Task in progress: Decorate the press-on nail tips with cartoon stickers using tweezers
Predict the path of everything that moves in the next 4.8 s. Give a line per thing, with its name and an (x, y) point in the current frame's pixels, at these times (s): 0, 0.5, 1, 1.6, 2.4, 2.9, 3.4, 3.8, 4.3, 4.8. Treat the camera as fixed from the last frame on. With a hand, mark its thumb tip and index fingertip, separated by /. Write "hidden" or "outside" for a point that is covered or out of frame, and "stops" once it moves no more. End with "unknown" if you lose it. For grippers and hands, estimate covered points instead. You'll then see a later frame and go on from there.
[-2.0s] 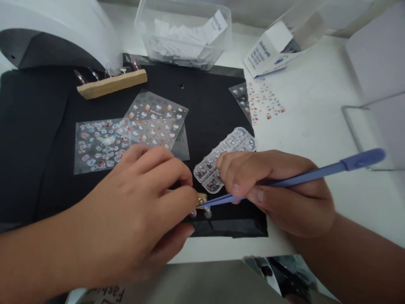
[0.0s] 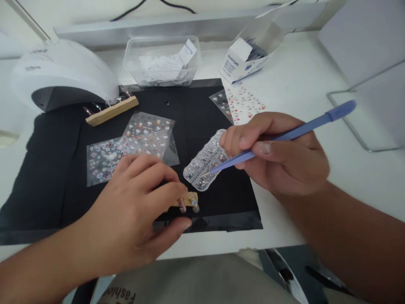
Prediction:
purple tweezers: (278, 141) (279, 135) (279, 129) (284, 128) (213, 124) hidden hidden hidden hidden hidden
Hello Kitty sticker sheet: (146, 139) (146, 139) (146, 139) (144, 132) (113, 107) hidden hidden hidden hidden hidden
left hand: (185, 210)/(185, 201) (185, 206)/(193, 197) (145, 152)/(127, 129) (160, 144)/(151, 117) (156, 144)/(141, 94) (144, 164)/(133, 139) (143, 180)/(119, 121) (148, 174)/(141, 135) (146, 171)/(138, 133) (152, 179)/(151, 146)
right hand: (255, 145)/(244, 145) (261, 139)/(249, 143) (267, 124)/(251, 133) (272, 122)/(259, 136) (191, 123)/(178, 131) unknown

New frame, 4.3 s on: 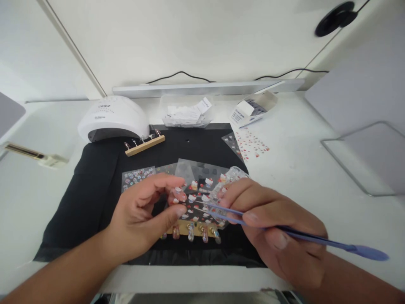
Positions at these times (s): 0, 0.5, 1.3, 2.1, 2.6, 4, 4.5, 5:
purple tweezers: (286, 231) (290, 234) (281, 228) (278, 224) (282, 218) (282, 236) stops
left hand: (181, 206)/(184, 182) (185, 214)/(190, 190) (180, 201)/(188, 187) (182, 198)/(184, 179) (190, 214)/(190, 185) (184, 208)/(197, 197) (183, 209)/(196, 202) (182, 211)/(193, 204)
right hand: (274, 236)/(246, 225) (282, 246)/(249, 228) (261, 224)/(243, 219) (262, 227)/(248, 220) (267, 224)/(246, 214) (261, 238)/(242, 229) (262, 239)/(239, 230) (265, 242)/(242, 230)

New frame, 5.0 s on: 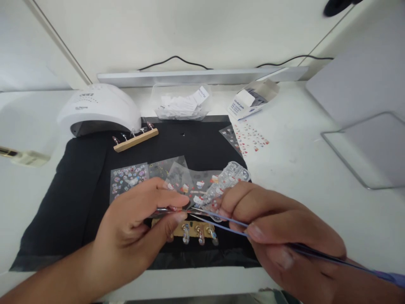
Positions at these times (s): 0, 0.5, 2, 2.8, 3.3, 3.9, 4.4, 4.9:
purple tweezers: (295, 247) (293, 238) (292, 223) (276, 216) (259, 207) (255, 204) stops
Hello Kitty sticker sheet: (195, 191) (195, 194) (191, 189) (171, 172) stops
left hand: (175, 213)/(187, 206) (178, 215)/(191, 211) (177, 204)/(184, 190) (178, 216)/(183, 198) (197, 240)/(201, 227) (198, 238)/(201, 233) (198, 237)/(201, 232) (201, 243)/(202, 239)
right hand: (274, 254)/(247, 243) (271, 246)/(245, 245) (264, 218)/(246, 217) (254, 222)/(242, 228) (239, 216)/(229, 223) (236, 212)/(226, 219) stops

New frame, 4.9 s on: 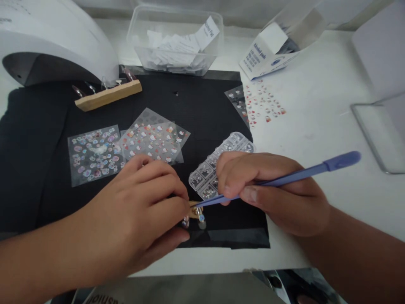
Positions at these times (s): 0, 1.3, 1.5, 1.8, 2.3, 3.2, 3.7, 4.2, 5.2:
purple tweezers: (276, 182) (335, 168) (346, 168) (355, 166) (357, 166) hidden (393, 109) outside hidden
Hello Kitty sticker sheet: (153, 139) (153, 139) (153, 139) (153, 139) (153, 139) (153, 139) (155, 130) (158, 127) (183, 103)
left hand: (187, 223)/(188, 219) (190, 222)/(202, 220) (186, 222)/(199, 213) (180, 205)/(196, 222) (174, 200)/(193, 219) (153, 154)/(151, 119) (149, 139)/(146, 115) (150, 141)/(149, 120) (145, 157)/(146, 131)
right hand: (240, 190)/(224, 200) (288, 172)/(265, 173) (299, 168)/(275, 175) (306, 166)/(279, 170) (303, 163)/(284, 167) (369, 120)/(330, 134) (385, 88)/(335, 97) unknown

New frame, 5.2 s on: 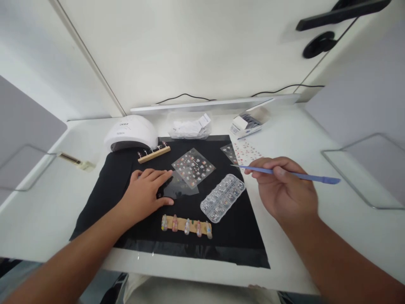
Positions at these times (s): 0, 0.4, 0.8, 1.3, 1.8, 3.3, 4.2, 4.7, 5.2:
purple tweezers: (285, 174) (264, 190) (205, 183) (205, 186) (263, 225) (239, 223) (229, 216) (229, 220) (231, 219)
clear sticker sheet with colorful outline shapes: (180, 184) (179, 186) (179, 192) (178, 184) (178, 209) (188, 218) (187, 226) (181, 233) (182, 235)
left hand: (170, 192)/(171, 175) (169, 192)/(171, 180) (165, 189)/(173, 181) (174, 186)/(174, 176) (157, 195)/(162, 189) (176, 213)/(188, 205) (182, 218)/(190, 217) (183, 224)/(190, 223) (184, 227)/(190, 225)
right hand: (274, 165)/(267, 166) (254, 181)/(244, 185) (195, 182)/(185, 177) (197, 186)/(189, 185) (281, 238)/(251, 247) (239, 231)/(214, 223) (229, 220)/(210, 218) (229, 229)/(208, 223) (229, 229)/(208, 224)

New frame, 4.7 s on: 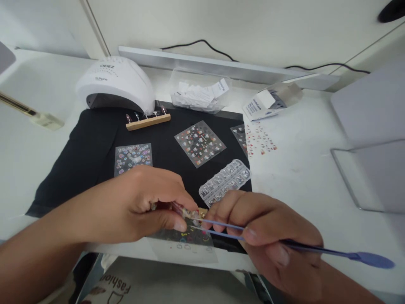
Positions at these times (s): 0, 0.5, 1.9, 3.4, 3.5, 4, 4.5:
purple tweezers: (288, 243) (290, 243) (295, 247) (286, 235) (284, 232) (284, 233) (288, 235)
clear sticker sheet with colorful outline shapes: (186, 232) (187, 234) (194, 216) (193, 218) stops
left hand: (190, 221)/(199, 221) (191, 226)/(199, 222) (190, 209)/(197, 202) (189, 212)/(199, 215) (189, 211)/(197, 214) (188, 212)/(196, 215) (186, 210)/(193, 216)
right hand: (275, 250)/(249, 243) (274, 250)/(247, 243) (281, 248)/(256, 238) (271, 232)/(257, 225) (271, 230)/(256, 226) (272, 229)/(258, 227) (274, 230)/(263, 234)

